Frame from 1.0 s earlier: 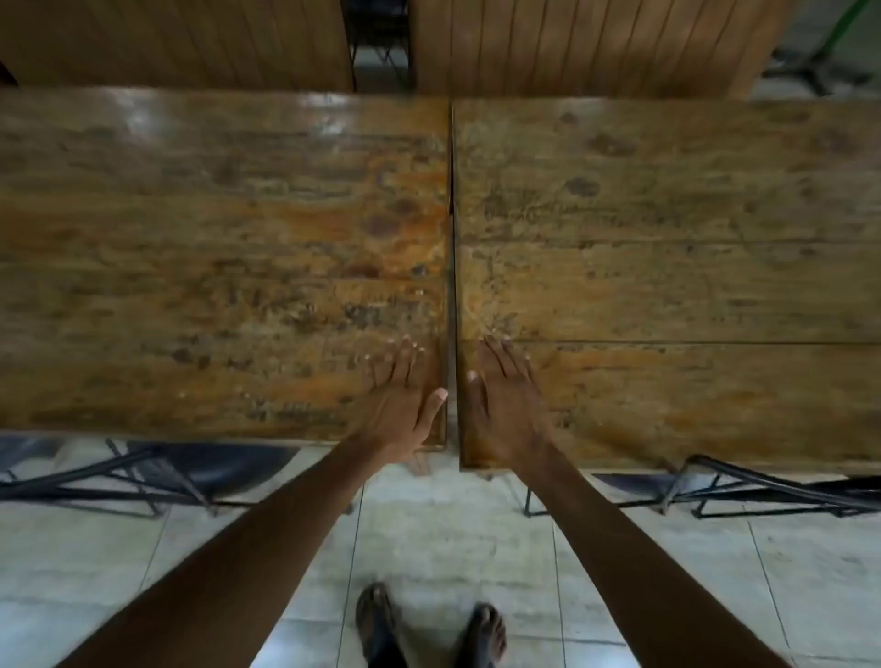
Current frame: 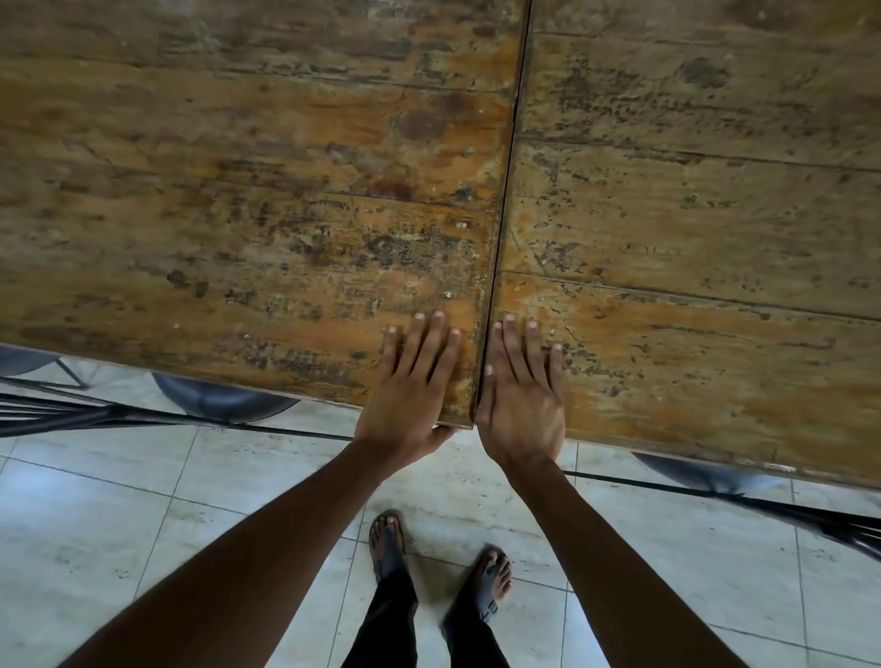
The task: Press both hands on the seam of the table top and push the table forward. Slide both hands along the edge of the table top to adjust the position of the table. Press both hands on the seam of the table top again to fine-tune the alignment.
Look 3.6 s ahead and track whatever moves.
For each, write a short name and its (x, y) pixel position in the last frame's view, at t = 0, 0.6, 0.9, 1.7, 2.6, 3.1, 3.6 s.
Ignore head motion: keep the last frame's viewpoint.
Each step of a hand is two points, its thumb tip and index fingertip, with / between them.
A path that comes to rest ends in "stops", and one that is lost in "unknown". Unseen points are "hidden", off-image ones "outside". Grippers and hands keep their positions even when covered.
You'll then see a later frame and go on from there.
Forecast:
worn wooden table: (227, 186) (121, 175) (198, 129) (198, 129) (198, 129) outside outside
olive-brown wooden table: (702, 227) (834, 236) (810, 242) hidden hidden hidden hidden
left hand: (463, 422)/(449, 330) (444, 428)/(445, 323) (310, 328)/(274, 219) outside outside outside outside
right hand: (494, 369)/(506, 326) (489, 355)/(500, 307) (367, 327)/(379, 248) outside outside outside outside

